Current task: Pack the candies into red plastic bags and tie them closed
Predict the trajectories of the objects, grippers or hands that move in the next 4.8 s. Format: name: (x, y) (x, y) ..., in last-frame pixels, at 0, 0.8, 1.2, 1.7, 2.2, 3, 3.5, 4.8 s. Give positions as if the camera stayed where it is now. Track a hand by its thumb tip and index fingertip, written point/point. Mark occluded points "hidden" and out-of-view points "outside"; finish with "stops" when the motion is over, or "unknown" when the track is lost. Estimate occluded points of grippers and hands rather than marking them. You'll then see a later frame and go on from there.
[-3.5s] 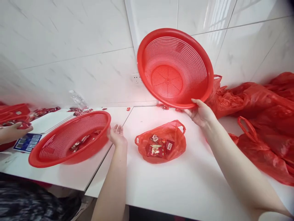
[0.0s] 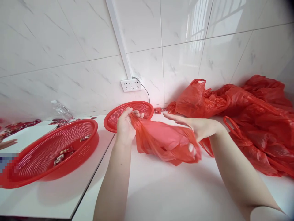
red plastic bag: (166, 142) (160, 146) (163, 145) (155, 145) (162, 138) (168, 137) (168, 135) (239, 111)
left hand: (133, 108)/(131, 111) (171, 134)/(168, 125) (162, 117)/(168, 127) (155, 114)/(163, 112) (160, 117)/(162, 124) (153, 117)/(155, 124) (148, 130)/(145, 135) (148, 123)/(146, 121)
right hand: (182, 144)/(164, 117) (170, 124)/(160, 120) (166, 120)/(163, 121) (173, 126)/(170, 128) (163, 131)/(155, 115) (174, 106)/(177, 111) (180, 114)/(180, 118) (249, 103)/(244, 105)

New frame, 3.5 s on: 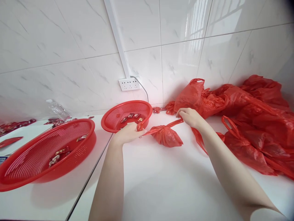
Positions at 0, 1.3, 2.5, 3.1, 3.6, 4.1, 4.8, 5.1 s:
red plastic bag: (167, 136) (235, 111) (229, 120) stops
red plastic bag: (200, 139) (200, 139) (164, 138) (162, 139) (160, 139) (159, 149) (154, 148) (154, 149)
left hand: (146, 131)/(144, 135) (146, 124)/(145, 121) (149, 128)/(150, 133) (149, 132)/(146, 126) unknown
right hand: (179, 114)/(178, 118) (247, 103)/(242, 105) (178, 119)/(175, 120) unknown

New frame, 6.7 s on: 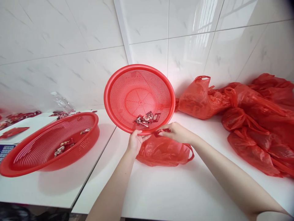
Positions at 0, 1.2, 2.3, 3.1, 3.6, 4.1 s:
red plastic colander: (140, 99) (152, 97) (152, 98) (162, 101) (158, 99) (155, 99)
bunch of wrapped candies: (147, 118) (158, 119) (158, 119) (162, 124) (161, 120) (158, 120)
left hand: (142, 131)/(145, 128) (153, 136)/(151, 130) (153, 135)/(152, 131) (157, 138)/(156, 131) (155, 136)/(152, 132) (153, 135)/(151, 132)
right hand: (160, 134)/(156, 135) (165, 118)/(165, 117) (165, 118)/(161, 121) (164, 135)/(161, 124) (184, 102)/(176, 120) (172, 110)/(178, 125)

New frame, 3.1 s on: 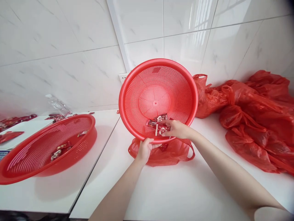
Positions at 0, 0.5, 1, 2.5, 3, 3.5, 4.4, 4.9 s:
red plastic colander: (158, 101) (154, 100) (151, 99) (149, 95) (145, 98) (148, 96) (156, 100) (145, 102)
bunch of wrapped candies: (159, 125) (158, 121) (155, 120) (160, 118) (158, 122) (161, 124) (158, 152) (158, 152)
left hand: (154, 138)/(153, 132) (152, 137)/(150, 132) (151, 136)/(148, 133) (149, 135)/(149, 128) (147, 134)/(147, 134) (148, 135)/(148, 131) (151, 137)/(152, 134) (144, 134)/(145, 134)
right hand: (162, 135)/(159, 124) (180, 102)/(173, 120) (168, 110)/(175, 125) (159, 127)/(157, 123) (161, 128)/(157, 128) (162, 118)/(162, 124) (155, 138)/(154, 124) (157, 129)/(153, 126)

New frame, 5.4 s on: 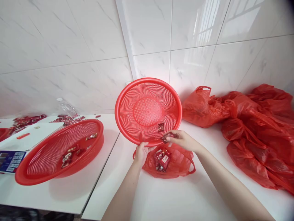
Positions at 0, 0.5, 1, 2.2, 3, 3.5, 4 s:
red plastic colander: (62, 152) (62, 152) (62, 152) (62, 152) (83, 141) (109, 126) (134, 121)
red plastic colander: (148, 112) (154, 112) (157, 111) (141, 108) (169, 98) (150, 106) (46, 174)
left hand: (149, 142)/(151, 141) (149, 140)/(152, 141) (144, 136)/(147, 133) (134, 135)/(137, 134) (110, 137)/(109, 139) (121, 135)/(126, 135) (129, 133)/(133, 132)
right hand: (167, 139)/(163, 138) (171, 134)/(167, 131) (164, 149)/(160, 136) (169, 128)/(171, 122) (183, 123)/(181, 120) (175, 128)/(172, 126) (107, 170)/(99, 174)

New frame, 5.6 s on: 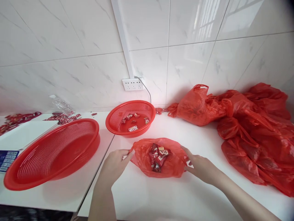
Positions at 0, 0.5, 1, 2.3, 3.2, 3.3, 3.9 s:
red plastic bag: (159, 158) (164, 145) (157, 149) (160, 141) (163, 131) (165, 135) (174, 132)
left hand: (137, 154)/(131, 164) (124, 122)/(120, 106) (163, 129)/(164, 136) (162, 131)/(170, 130) (142, 124)/(141, 135) (146, 125)/(142, 136) (146, 126)/(145, 125)
right hand: (185, 165)/(180, 148) (197, 116)/(201, 104) (164, 131)/(154, 123) (163, 120)/(161, 127) (201, 104)/(201, 115) (195, 105)/(195, 116) (181, 126)/(174, 123)

